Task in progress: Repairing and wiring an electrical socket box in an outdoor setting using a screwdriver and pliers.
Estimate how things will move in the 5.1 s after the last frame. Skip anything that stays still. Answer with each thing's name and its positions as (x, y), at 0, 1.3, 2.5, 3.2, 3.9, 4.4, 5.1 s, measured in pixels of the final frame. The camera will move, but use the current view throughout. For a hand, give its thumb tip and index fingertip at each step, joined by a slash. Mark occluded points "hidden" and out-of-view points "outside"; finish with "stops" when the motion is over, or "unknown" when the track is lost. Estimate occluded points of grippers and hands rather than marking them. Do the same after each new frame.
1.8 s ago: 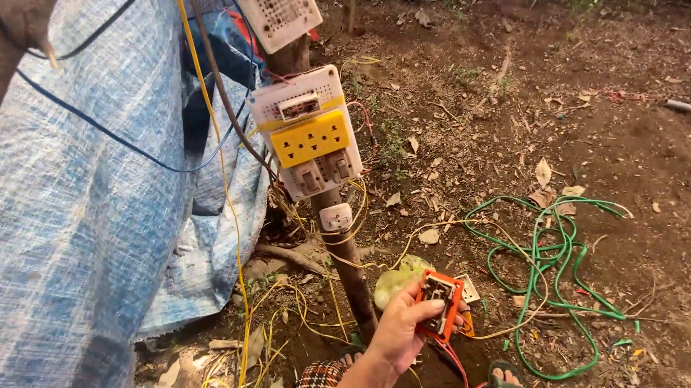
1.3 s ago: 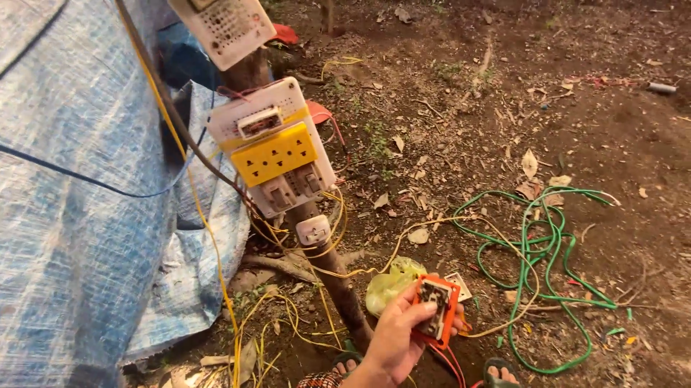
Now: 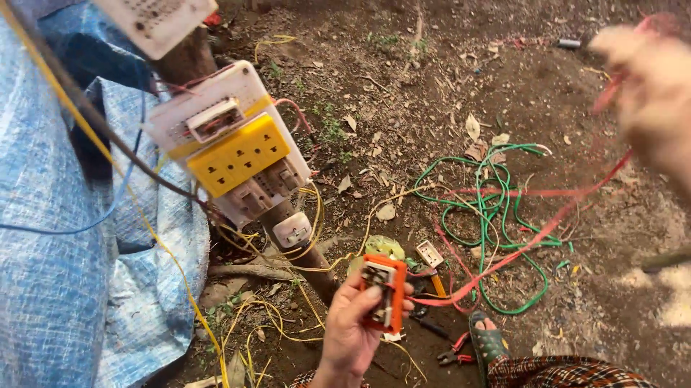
orange socket box: (382, 293) (434, 294) (444, 292) (450, 293) (444, 293) (436, 299) (437, 301)
red wire: (545, 232) (476, 194) (472, 192) (468, 192) (493, 191) (521, 195) (513, 197)
left hand: (382, 293)/(386, 254) (427, 292)/(425, 264) (444, 293)/(434, 259) (449, 302)/(446, 260) (439, 298)/(433, 259) (435, 301)/(426, 265) (436, 303)/(428, 266)
right hand: (611, 128)/(577, 81) (455, 297)/(451, 292) (457, 310)/(453, 304) (470, 318)/(472, 317) (469, 312)/(471, 306) (468, 310)/(478, 310) (466, 317)/(478, 317)

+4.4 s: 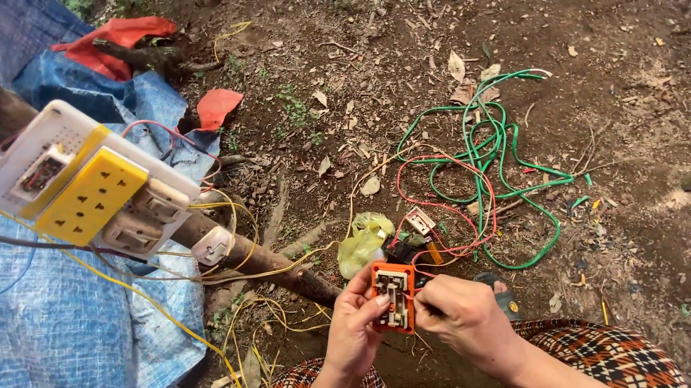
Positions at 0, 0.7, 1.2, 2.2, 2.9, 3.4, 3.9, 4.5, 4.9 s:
orange socket box: (393, 297) (395, 299) (397, 302) (396, 297) (399, 285) (396, 276) (398, 288) (390, 279) (392, 266)
red wire: (464, 165) (462, 167) (457, 165) (455, 162) (444, 165) (441, 163) (438, 164) (436, 161) (437, 158)
left hand: (388, 302)/(382, 260) (391, 303)/(385, 260) (392, 304)/(388, 263) (391, 294)/(386, 257) (405, 304)/(399, 285) (412, 297)/(409, 289) (406, 310)/(409, 302) (400, 295)/(404, 289) (405, 287)/(405, 284)
right hand: (419, 310)/(428, 310) (423, 315)/(434, 314) (430, 317)/(437, 318) (425, 303)/(431, 302) (424, 299)/(417, 293) (416, 308)/(413, 302) (435, 317)/(420, 296) (432, 303)/(418, 278) (427, 298)/(433, 319)

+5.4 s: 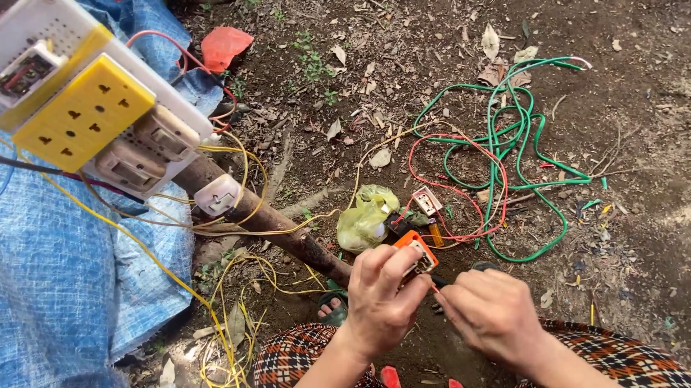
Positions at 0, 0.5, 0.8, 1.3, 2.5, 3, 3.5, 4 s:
orange socket box: (416, 257) (420, 237) (428, 244) (428, 242) (428, 259) stops
left hand: (430, 279)/(427, 273) (425, 246)/(421, 251) (429, 253)/(429, 254) (435, 268)/(434, 257) (444, 289)/(418, 216) (442, 283)/(417, 213) (443, 281)/(412, 211) (446, 279)/(409, 212)
right hand: (443, 296)/(448, 298) (452, 265)/(451, 255) (435, 262)/(435, 247) (431, 262)/(435, 248) (445, 280)/(442, 275) (452, 282)/(449, 275) (457, 275)/(458, 275) (455, 272)/(459, 275)

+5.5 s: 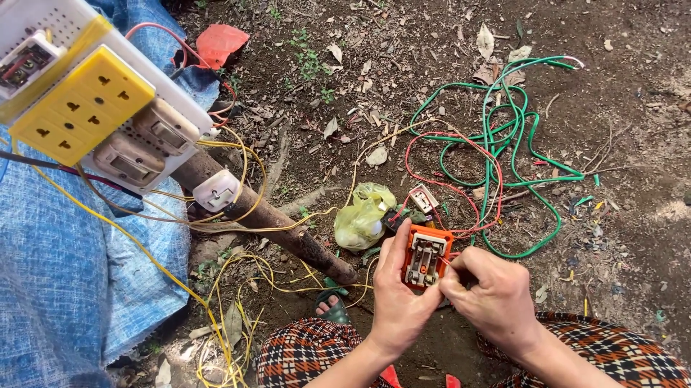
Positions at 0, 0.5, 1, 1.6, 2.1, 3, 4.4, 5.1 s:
left hand: (447, 278)/(410, 216) (446, 281)/(416, 216) (440, 286)/(419, 218) (437, 288)/(421, 220) (440, 294)/(426, 221) (435, 291)/(422, 225) (432, 284)/(415, 220) (437, 281)/(415, 219)
right hand: (452, 276)/(457, 278) (453, 278)/(454, 272) (452, 286)/(450, 272) (454, 278)/(453, 264) (454, 286)/(452, 271) (450, 283)/(449, 272) (447, 268)/(446, 257) (446, 271)/(447, 267)

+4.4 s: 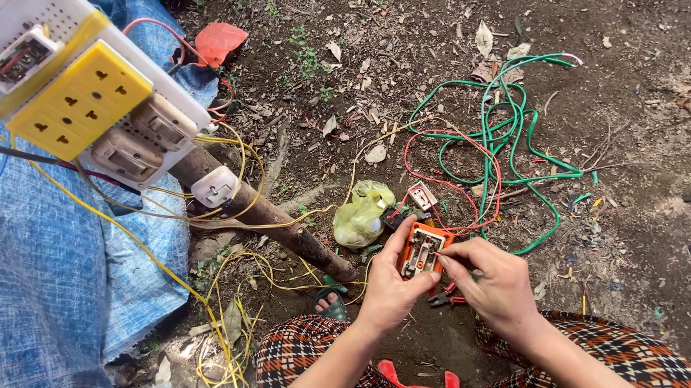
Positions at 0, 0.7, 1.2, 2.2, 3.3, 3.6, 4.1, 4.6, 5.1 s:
left hand: (432, 280)/(414, 216) (436, 277)/(414, 216) (430, 279)/(416, 214) (417, 264)/(420, 217) (425, 269)/(420, 223) (429, 262)/(415, 220) (418, 254)/(405, 216) (423, 260)/(416, 222) (426, 264)/(420, 223)
right hand: (446, 264)/(445, 253) (445, 267)/(447, 263) (453, 262)/(451, 238) (449, 265)/(443, 257) (448, 261)/(438, 253) (445, 250)/(446, 247) (442, 253)/(447, 239) (451, 252)/(432, 242) (447, 255)/(437, 243)

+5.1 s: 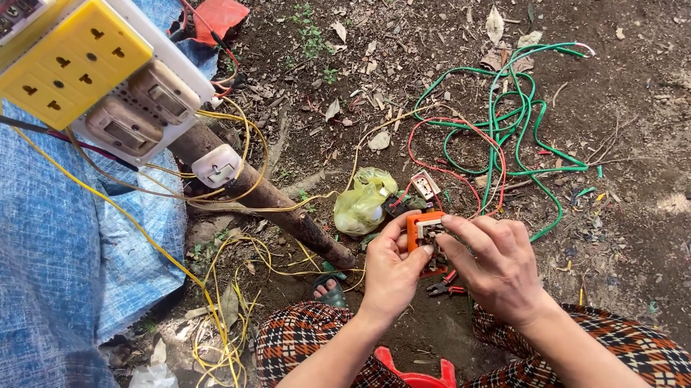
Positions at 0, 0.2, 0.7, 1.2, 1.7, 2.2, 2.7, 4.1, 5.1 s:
orange socket box: (429, 240) (429, 241) (427, 240) (375, 241) (366, 247) (372, 246) (377, 250) (400, 243) (411, 247)
red wire: (474, 128) (472, 127) (468, 130) (461, 130) (446, 101) (454, 107) (462, 113) (441, 125) (441, 128)
black-handled screwdriver: hidden hidden hidden (416, 265) (416, 265) (420, 268) (420, 265) (464, 272) (486, 262)
left hand: (426, 254)/(421, 213) (427, 253)/(423, 213) (427, 252)/(423, 214) (375, 253)/(365, 211) (363, 265)/(354, 223) (371, 262)/(361, 222) (376, 264)/(368, 224) (402, 250)/(393, 207) (406, 259)/(404, 210)
right hand: (448, 245)/(439, 232) (446, 246)/(439, 236) (446, 247)/(450, 242) (450, 222)/(452, 219) (440, 283)/(439, 278) (432, 279)/(436, 268) (430, 275)/(434, 264) (485, 305)/(488, 284) (526, 279)/(527, 268)

